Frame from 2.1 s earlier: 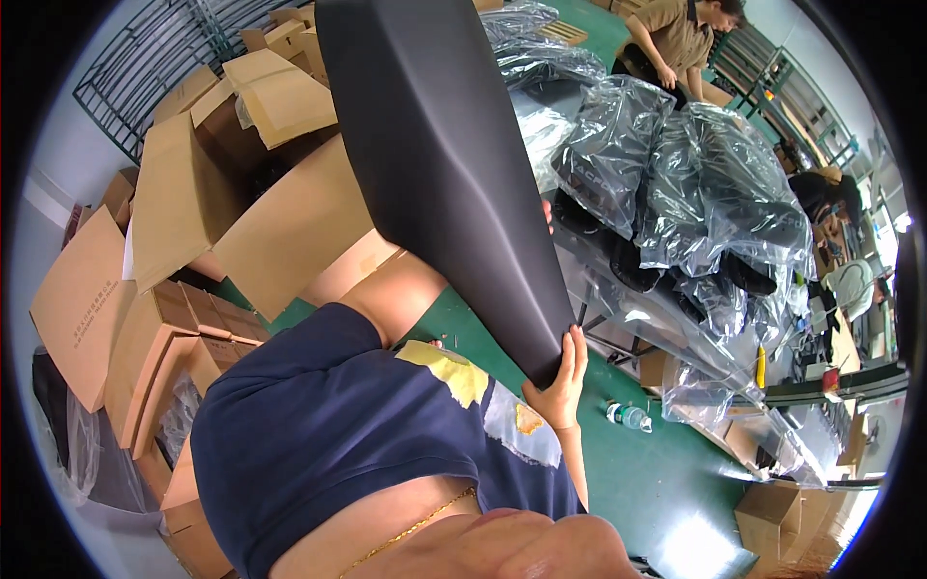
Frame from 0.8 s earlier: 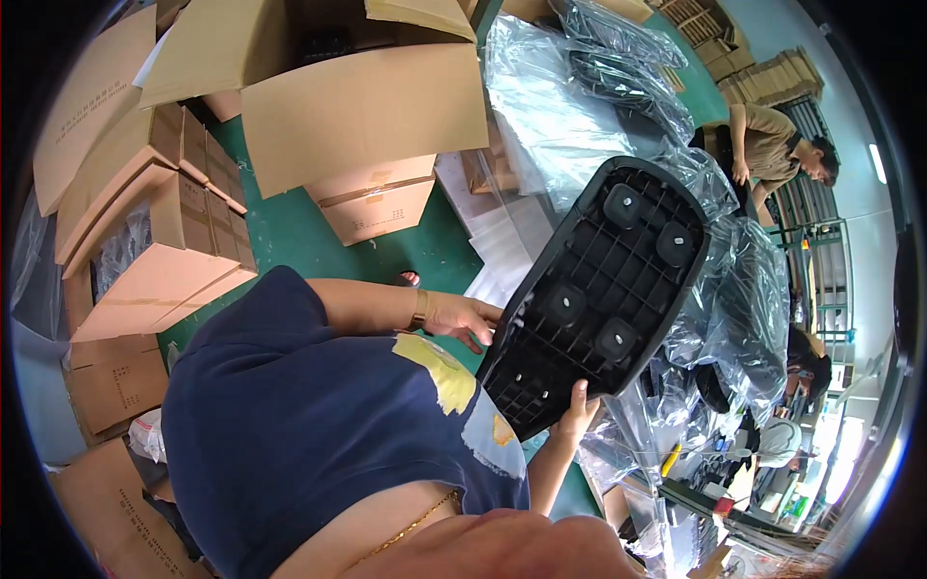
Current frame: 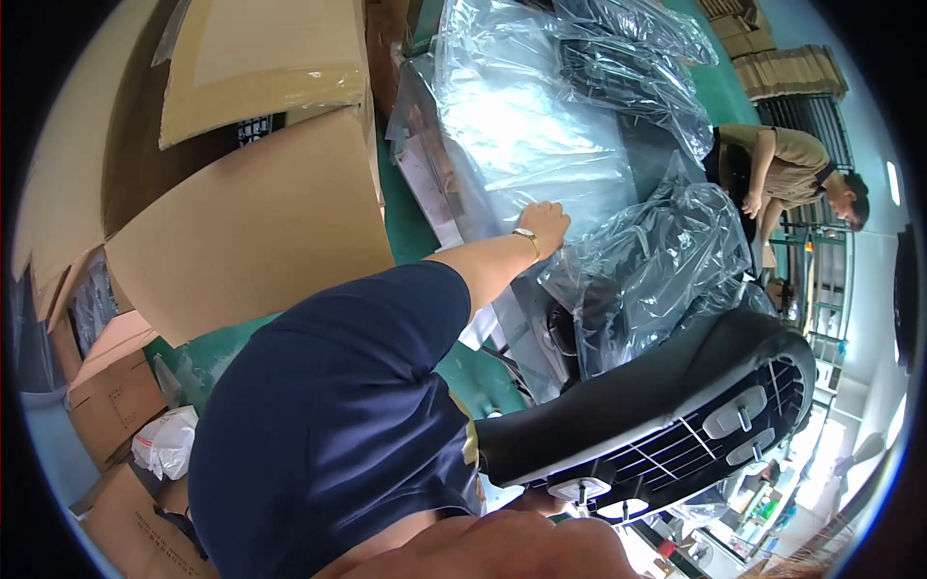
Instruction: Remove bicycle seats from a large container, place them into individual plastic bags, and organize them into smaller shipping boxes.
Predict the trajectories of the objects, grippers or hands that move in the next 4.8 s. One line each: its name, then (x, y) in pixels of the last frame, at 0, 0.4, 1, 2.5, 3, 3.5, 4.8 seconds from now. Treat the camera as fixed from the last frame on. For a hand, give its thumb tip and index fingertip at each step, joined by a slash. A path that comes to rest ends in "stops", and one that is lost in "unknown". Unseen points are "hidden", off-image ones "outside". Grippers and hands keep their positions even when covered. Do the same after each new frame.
black bicycle seat: (652, 417) (610, 347) (490, 243) (522, 234) stops
clear plastic bag: (529, 145) (550, 186) (583, 58) (544, 175) (540, 174) (724, 10) (583, 76)
left hand: (563, 236)/(560, 223) (561, 170)/(542, 175) outside/(555, 4) (608, 99)/(598, 116) (501, 141)/(506, 124) unknown
right hand: (564, 477)/(579, 443) (549, 446)/(566, 414) (519, 311)/(519, 300) (568, 235)/(577, 233) (689, 229)/(679, 223) (779, 108)/(787, 140) (611, 174)/(610, 191)

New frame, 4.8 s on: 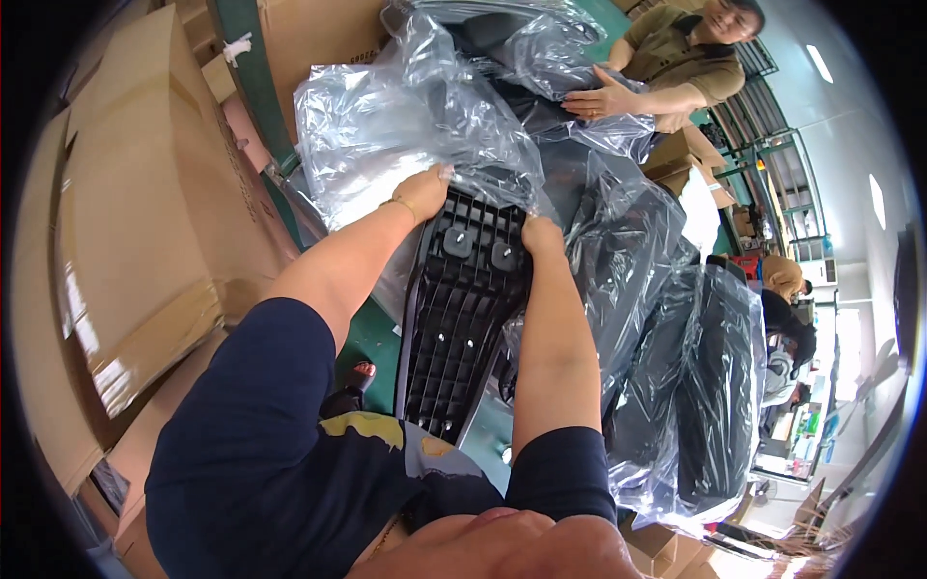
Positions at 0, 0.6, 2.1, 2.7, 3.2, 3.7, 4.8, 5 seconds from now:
black bicycle seat: (463, 297) (463, 297) (592, 376) (629, 340) (629, 352) stops
black bicycle seat: hidden hidden hidden hidden hidden hidden (183, 203) (126, 217)
clear plastic bag: (463, 130) (472, 182) (594, 362) (632, 318) (638, 330) stops
large open cardboard box: (145, 261) (145, 261) (145, 261) (145, 261) (159, 254) (129, 251) (121, 244) (121, 278)
left hand: (450, 167)/(443, 170) (402, 253)/(413, 224) (531, 548)/(546, 546) (269, 523)/(261, 512) (168, 422)/(140, 413) (146, 427)/(146, 424) (157, 433)/(153, 433) (164, 448)/(146, 439)
right hand: (532, 212)/(538, 226) (474, 363)/(478, 349) (522, 481)/(523, 456) (615, 445)/(595, 412) (335, 490)/(332, 469) (118, 260)/(120, 245) (201, 272)/(204, 273) (136, 225)/(139, 230)

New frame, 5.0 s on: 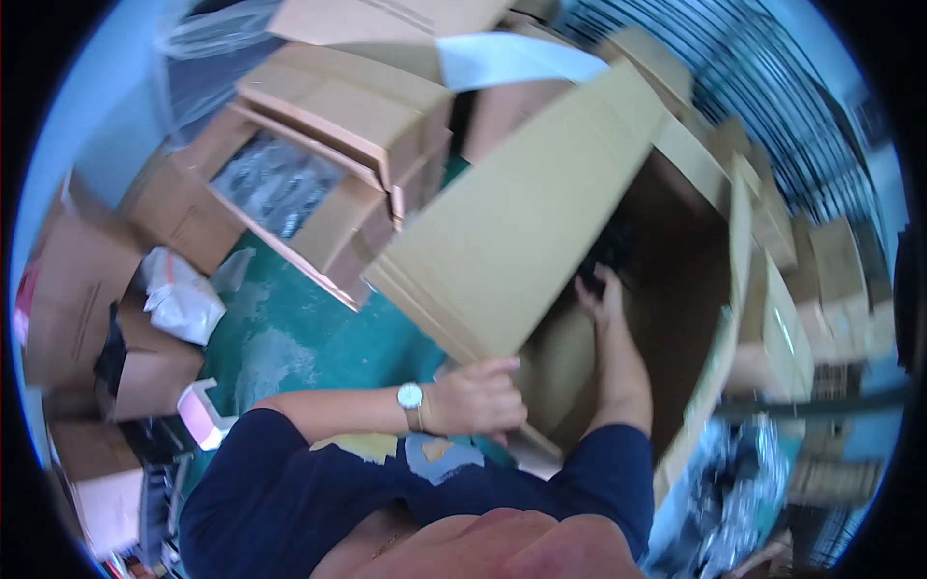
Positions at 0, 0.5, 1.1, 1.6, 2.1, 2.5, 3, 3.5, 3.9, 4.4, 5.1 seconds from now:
black bicycle seat: (608, 253) (674, 343) (616, 519) outside outside outside (575, 561) outside outside outside outside
large open cardboard box: (579, 282) (579, 319) (597, 564) stops
left hand: (514, 440)/(515, 416) (516, 444)/(543, 408) (616, 472)/(640, 489) outside (621, 575)/outside outside outside (572, 558)/(577, 554) (548, 548)/(552, 546) (558, 542)/(560, 539) (511, 565)/(520, 570)
right hand: (607, 272)/(595, 268) (671, 485)/(656, 453) outside outside outside outside outside outside outside outside outside

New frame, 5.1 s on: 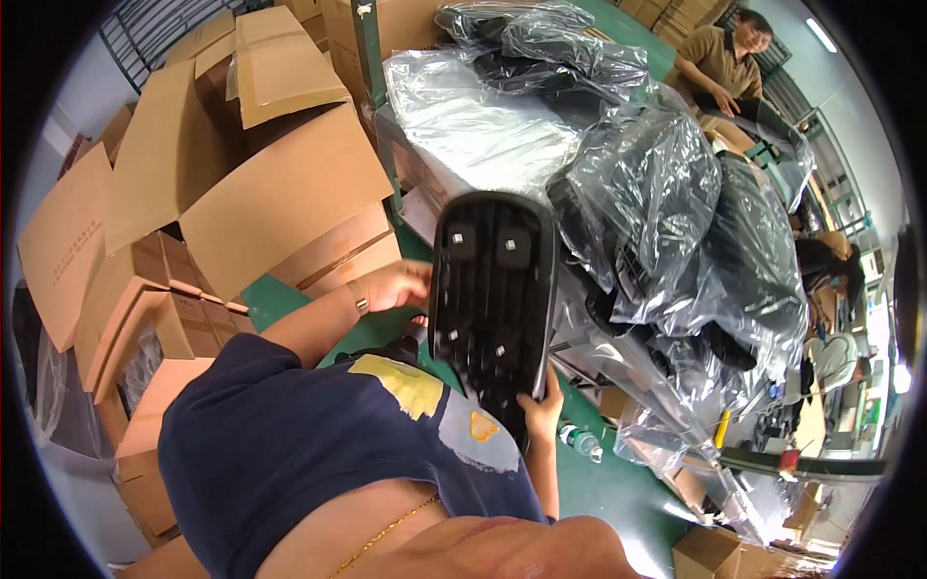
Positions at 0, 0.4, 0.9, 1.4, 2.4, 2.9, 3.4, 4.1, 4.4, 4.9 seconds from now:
black bicycle seat: (490, 318) (493, 342) (482, 326) (488, 330) (498, 246) (501, 276) (495, 274) (485, 260) (485, 259) (496, 296)
clear plastic bag: (478, 130) (481, 128) (486, 128) (490, 135) (459, 37) (451, 76) (471, 112) (478, 107) (478, 107) (488, 129)
left hand: (430, 278)/(448, 271) (519, 180)/(517, 177) (527, 165)/(515, 178) (528, 187)/(524, 184) (446, 24)/(435, 32) (438, 24)/(413, 4) (440, 82)/(434, 73) (492, 123)/(462, 134) (486, 173)/(477, 159) (486, 167)/(481, 159)
right hand: (521, 397)/(541, 359) (510, 433)/(530, 403) (503, 414)/(523, 385) (501, 419)/(522, 391) (525, 324)/(528, 302) (529, 367)/(530, 348) (514, 354)/(520, 335) (514, 340)/(521, 314) (514, 343)/(520, 322) (522, 382)/(529, 357)

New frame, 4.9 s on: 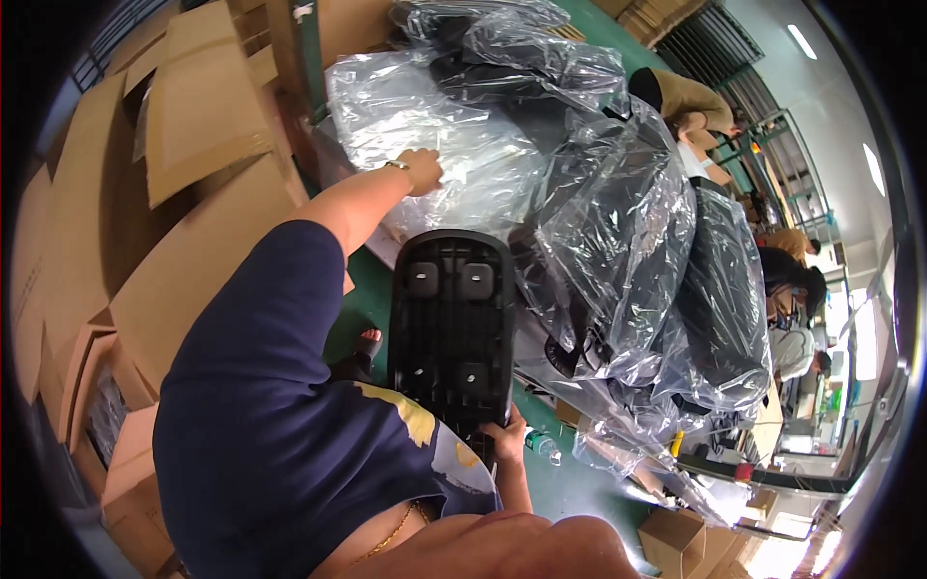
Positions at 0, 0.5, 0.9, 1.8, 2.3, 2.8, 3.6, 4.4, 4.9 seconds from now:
black bicycle seat: (452, 340) (457, 352) (458, 347) (524, 291) (460, 280) (454, 269) (444, 268) (471, 317) (468, 372)
clear plastic bag: (442, 152) (439, 163) (450, 162) (373, 28) hidden hidden hidden (380, 371) (444, 340)
left hand: (438, 193)/(433, 183) (425, 239)/(432, 209) (426, 210)/(428, 207) (306, 33)/(345, 25) (426, 303)/(438, 282) (419, 275)/(423, 254) (431, 292)/(435, 276) (410, 249)/(420, 253) (435, 305)/(438, 298)
right hand: (483, 426)/(488, 400) (485, 441)/(487, 416) (487, 437)/(489, 412) (534, 391)/(535, 346) (530, 364)/(520, 323) (492, 329)/(468, 295) (507, 332)/(483, 301) (531, 383)/(518, 351) (528, 425)/(514, 399)

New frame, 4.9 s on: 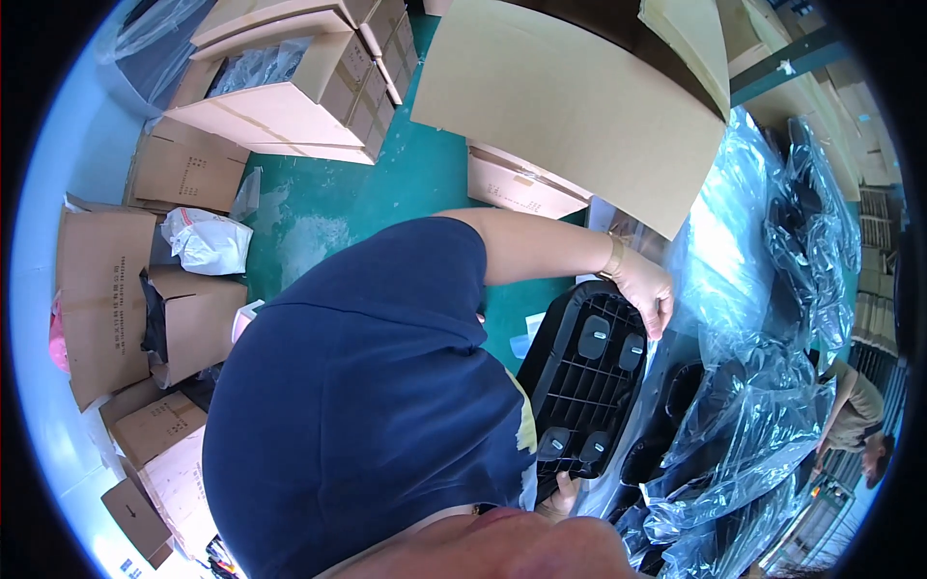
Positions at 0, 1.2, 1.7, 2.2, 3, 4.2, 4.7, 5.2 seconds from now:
black bicycle seat: (582, 391) (574, 382) (546, 379) (531, 356) (526, 338) (752, 268) (754, 480) (759, 451)
clear plastic bag: (637, 369) (608, 316) (564, 300) (545, 317) (531, 311) (738, 294) (748, 483) (756, 457)
left hand: (655, 341)/(653, 337) (613, 448)/(616, 440) (603, 403)/(595, 392) (605, 401)/(597, 394) (545, 420)/(556, 422) (766, 63)/(782, 75) unknown
right hand: (568, 471)/(577, 443) (574, 457)/(578, 440) (569, 414)/(562, 403) (562, 406)/(557, 385) (542, 430)/(553, 394) (564, 428)/(604, 416) (579, 542)/(609, 511) (671, 555)/(683, 533)

